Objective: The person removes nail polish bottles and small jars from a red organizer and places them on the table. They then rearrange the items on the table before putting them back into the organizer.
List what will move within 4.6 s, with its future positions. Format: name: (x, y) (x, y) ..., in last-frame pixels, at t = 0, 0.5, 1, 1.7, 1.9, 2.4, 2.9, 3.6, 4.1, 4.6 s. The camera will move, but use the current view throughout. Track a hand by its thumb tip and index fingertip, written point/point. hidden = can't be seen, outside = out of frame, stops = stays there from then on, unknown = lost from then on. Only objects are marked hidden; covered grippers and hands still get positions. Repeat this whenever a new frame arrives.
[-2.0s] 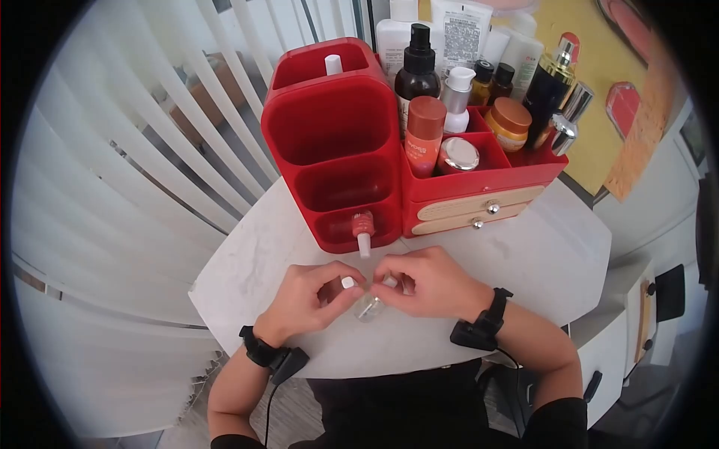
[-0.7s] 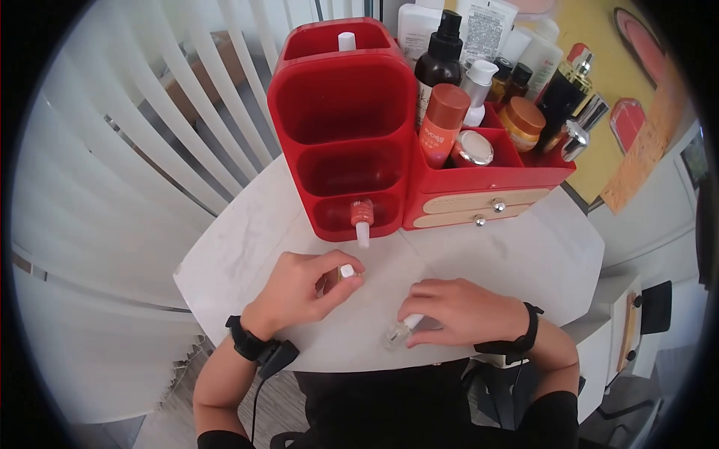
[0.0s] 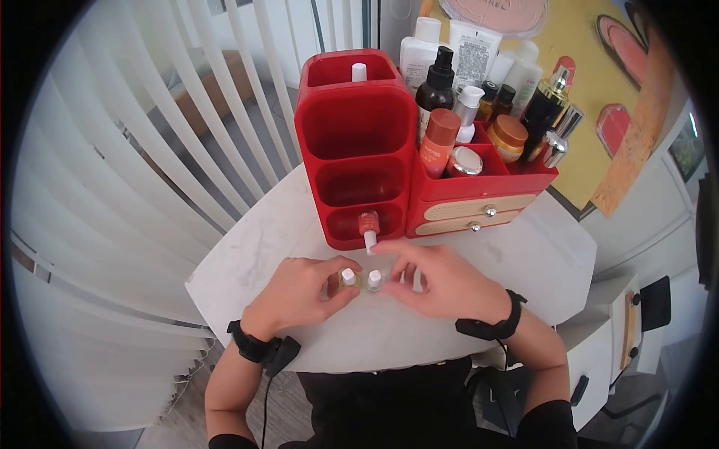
clear nail polish bottle: (374, 281) (374, 281) (374, 281) (370, 263) (363, 265) (361, 276) (366, 283) (392, 265) (385, 274) (382, 288)
yellow nail polish bottle: (348, 280) (353, 271) (355, 267) (369, 284) (366, 286) (385, 267) (385, 269) (379, 280) (365, 264) (362, 277)
coral red nail polish bottle: (370, 229) (381, 238) (393, 267) (390, 275) (388, 280) (381, 291) (360, 263) (354, 276) (365, 287) (378, 267)
left hand: (352, 293)/(355, 271) (354, 285)/(357, 263) (350, 285)/(357, 261) (367, 301)/(370, 251) (369, 303)/(364, 260) (364, 295)/(368, 267) (371, 303)/(367, 259) (361, 293)/(366, 263) (366, 304)/(371, 253) (364, 301)/(369, 260)
right hand: (393, 290)/(377, 259) (380, 243)/(374, 229) (393, 298)/(386, 256) (386, 290)/(389, 256) (388, 301)/(388, 265) (384, 304)/(378, 266) (387, 293)/(380, 265) (383, 297)/(386, 258) (391, 294)/(376, 259) (384, 308)/(370, 252)

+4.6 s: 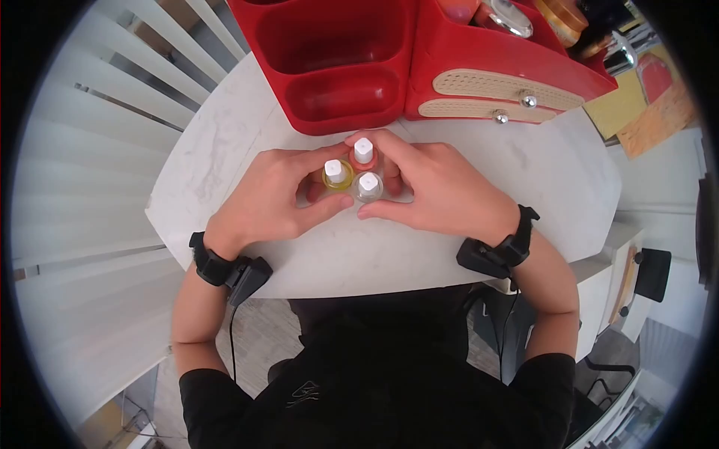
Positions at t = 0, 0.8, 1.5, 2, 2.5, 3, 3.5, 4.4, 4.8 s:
clear nail polish bottle: (367, 187) (367, 187) (366, 190) (299, 106) (314, 106) (312, 108) (312, 108) (327, 155) (329, 106)
yellow nail polish bottle: (336, 174) (332, 105) (334, 103) (334, 103) (334, 103) (334, 103) (351, 108) (361, 98) (359, 100)
coral red nail polish bottle: (363, 156) (376, 99) (364, 104) (363, 104) (374, 101) (348, 187) stops
left hand: (342, 204)/(350, 147) (321, 141)/(332, 109) (355, 204)/(373, 181) (300, 128)/(296, 97) (315, 148)/(322, 118) (314, 152)/(325, 117) (309, 145)/(322, 111) (318, 168)/(330, 149) (323, 151)/(338, 116)
right hand: (369, 214)/(350, 136) (386, 132)/(377, 101) (385, 141)/(379, 118) (384, 146)/(374, 119) (382, 150)/(363, 114) (353, 204)/(337, 178) (373, 137)/(358, 109) (379, 124)/(371, 97) (369, 137)/(367, 111)

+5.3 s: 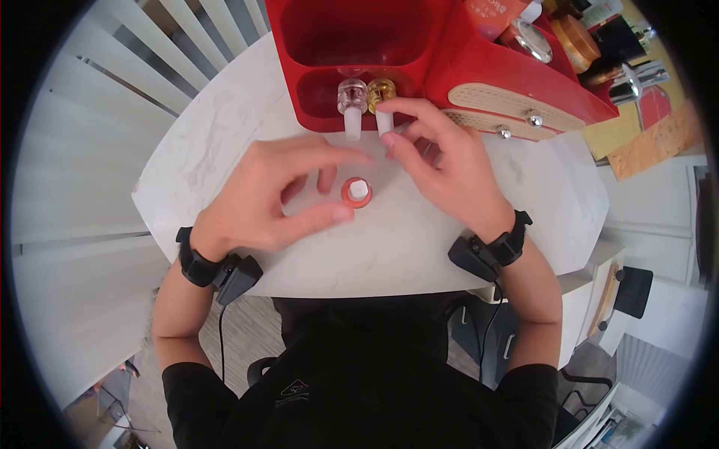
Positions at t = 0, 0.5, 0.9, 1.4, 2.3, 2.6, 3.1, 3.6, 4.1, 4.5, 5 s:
clear nail polish bottle: (353, 106) (353, 106) (353, 106) (353, 106) (390, 122) (383, 160) (394, 112) (381, 103) (380, 105) (380, 105) (388, 104)
yellow nail polish bottle: (382, 102) (382, 101) (382, 102) (392, 114) (355, 186) (355, 186) (355, 186) (355, 186) (355, 186) (317, 128) (328, 121)
coral red nail polish bottle: (357, 192) (322, 138) (320, 106) (326, 108) (320, 112) (323, 127) (340, 151) (349, 107) (347, 105) (347, 105) (363, 106)
left hand: (331, 188)/(364, 161) (308, 138)/(316, 122) (323, 138)/(328, 122) (320, 147)/(339, 121) (313, 138)/(329, 103) (321, 143)/(334, 119) (337, 162)/(346, 146) (333, 162)/(357, 119) (329, 202)/(368, 180) (298, 136)/(303, 111) (316, 136)/(324, 111)
right hand: (387, 145)/(386, 113) (390, 142)/(381, 113) (385, 149)/(377, 120) (388, 136)/(383, 103) (398, 140)/(391, 114) (386, 178)/(372, 159) (396, 140)/(386, 109) (387, 159)/(376, 109) (392, 157)/(384, 102) (396, 160)/(386, 110) (392, 158)/(380, 107)

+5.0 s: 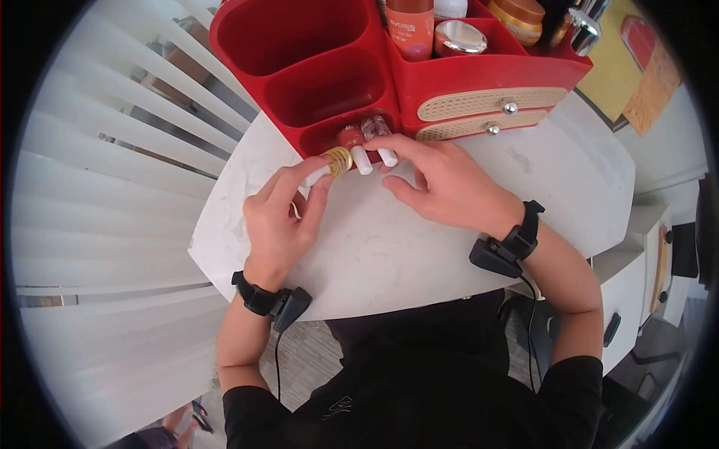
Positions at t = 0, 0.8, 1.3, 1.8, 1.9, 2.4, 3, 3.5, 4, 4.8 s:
clear nail polish bottle: (379, 137) (383, 139) (368, 206) (368, 206) (368, 206) (368, 206) (379, 226) (397, 232) (396, 232) (406, 253)
yellow nail polish bottle: (329, 166) (326, 150) (328, 150) (325, 155) (321, 154) (339, 191) stops
coral red nail polish bottle: (354, 146) (352, 145) (352, 145) (368, 144) (380, 157) (382, 185) stops
left hand: (323, 180)/(322, 160) (339, 189)/(336, 158) (337, 191)/(337, 157) (327, 176)/(325, 148) (319, 171)/(318, 147) (338, 204)/(342, 178) (393, 266)/(374, 226) (405, 263)/(384, 232) (399, 255)/(379, 229) (408, 276)/(387, 251)
right hand: (392, 183)/(368, 143) (391, 162)/(377, 139) (384, 211)/(353, 184) (377, 169)/(362, 143) (388, 170)/(375, 148) (382, 217)/(366, 197) (382, 225)/(373, 205) (379, 205)/(409, 212) (384, 212)/(411, 206) (397, 216)/(432, 227)

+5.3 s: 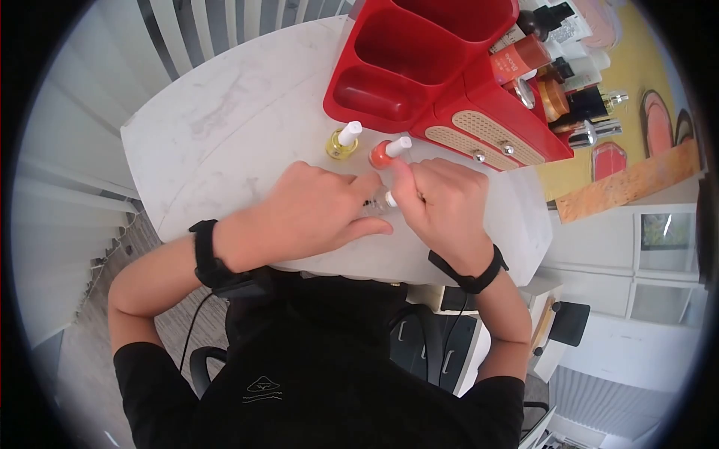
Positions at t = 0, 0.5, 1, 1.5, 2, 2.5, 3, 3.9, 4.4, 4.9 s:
clear nail polish bottle: (382, 201) (373, 170) stops
yellow nail polish bottle: (344, 140) (344, 140) (344, 140) (344, 140) (344, 140) (344, 140) (336, 137) (375, 228) (331, 166) (340, 145)
coral red nail polish bottle: (388, 153) (388, 153) (400, 167) (400, 250) (401, 230) (406, 163) (406, 156) stops
left hand: (380, 231)/(362, 194) (324, 192)/(315, 177) (343, 229)/(334, 223) (407, 273)/(391, 260) (406, 260)/(385, 235) (333, 164)/(327, 122) (335, 164)/(320, 137) (372, 257)/(381, 218) (325, 192)/(325, 156) (341, 164)/(346, 129)
right hand: (392, 169)/(414, 193) (380, 153)/(415, 161) (404, 147)/(426, 155) (410, 220)/(440, 230) (414, 196)/(425, 217) (406, 140)/(430, 162) (423, 145)/(437, 156) (384, 199)/(390, 189) (437, 153)/(436, 119) (417, 157)/(418, 145)

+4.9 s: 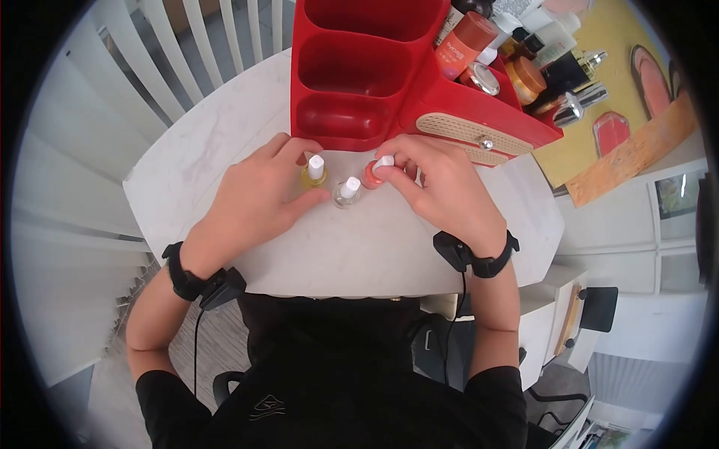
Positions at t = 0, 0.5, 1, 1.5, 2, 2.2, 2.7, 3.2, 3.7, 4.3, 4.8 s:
clear nail polish bottle: (347, 192) (347, 192) (347, 192) (347, 192) (343, 191) (325, 172) (308, 119) (313, 121) (311, 123) (310, 126) (309, 171)
yellow nail polish bottle: (315, 172) (319, 170) (340, 119) (323, 125) (337, 125) (337, 125) (337, 125) (337, 125) (337, 125) (337, 125) (356, 131)
coral red nail polish bottle: (377, 172) (378, 174) (378, 130) (357, 126) (358, 126) (358, 126) (374, 126) (365, 127) (365, 137) (331, 193) (331, 193)
left hand: (316, 191)/(315, 157) (322, 173)/(322, 161) (339, 129)/(335, 115) (323, 154)/(329, 137) (335, 199)/(352, 182) (323, 181)/(331, 165) (302, 135)/(308, 116) (308, 158)/(309, 130) (300, 152)/(318, 131) (308, 133)/(313, 115) (305, 181)/(311, 162)
right hand: (385, 171)/(385, 159) (378, 169)/(381, 160) (382, 141)/(392, 132) (371, 159)/(374, 144) (382, 151)/(379, 142) (382, 150)/(382, 151) (374, 166)/(386, 149) (366, 161)/(361, 119) (373, 149)/(368, 130) (353, 168)/(335, 141) (358, 148)/(353, 123)

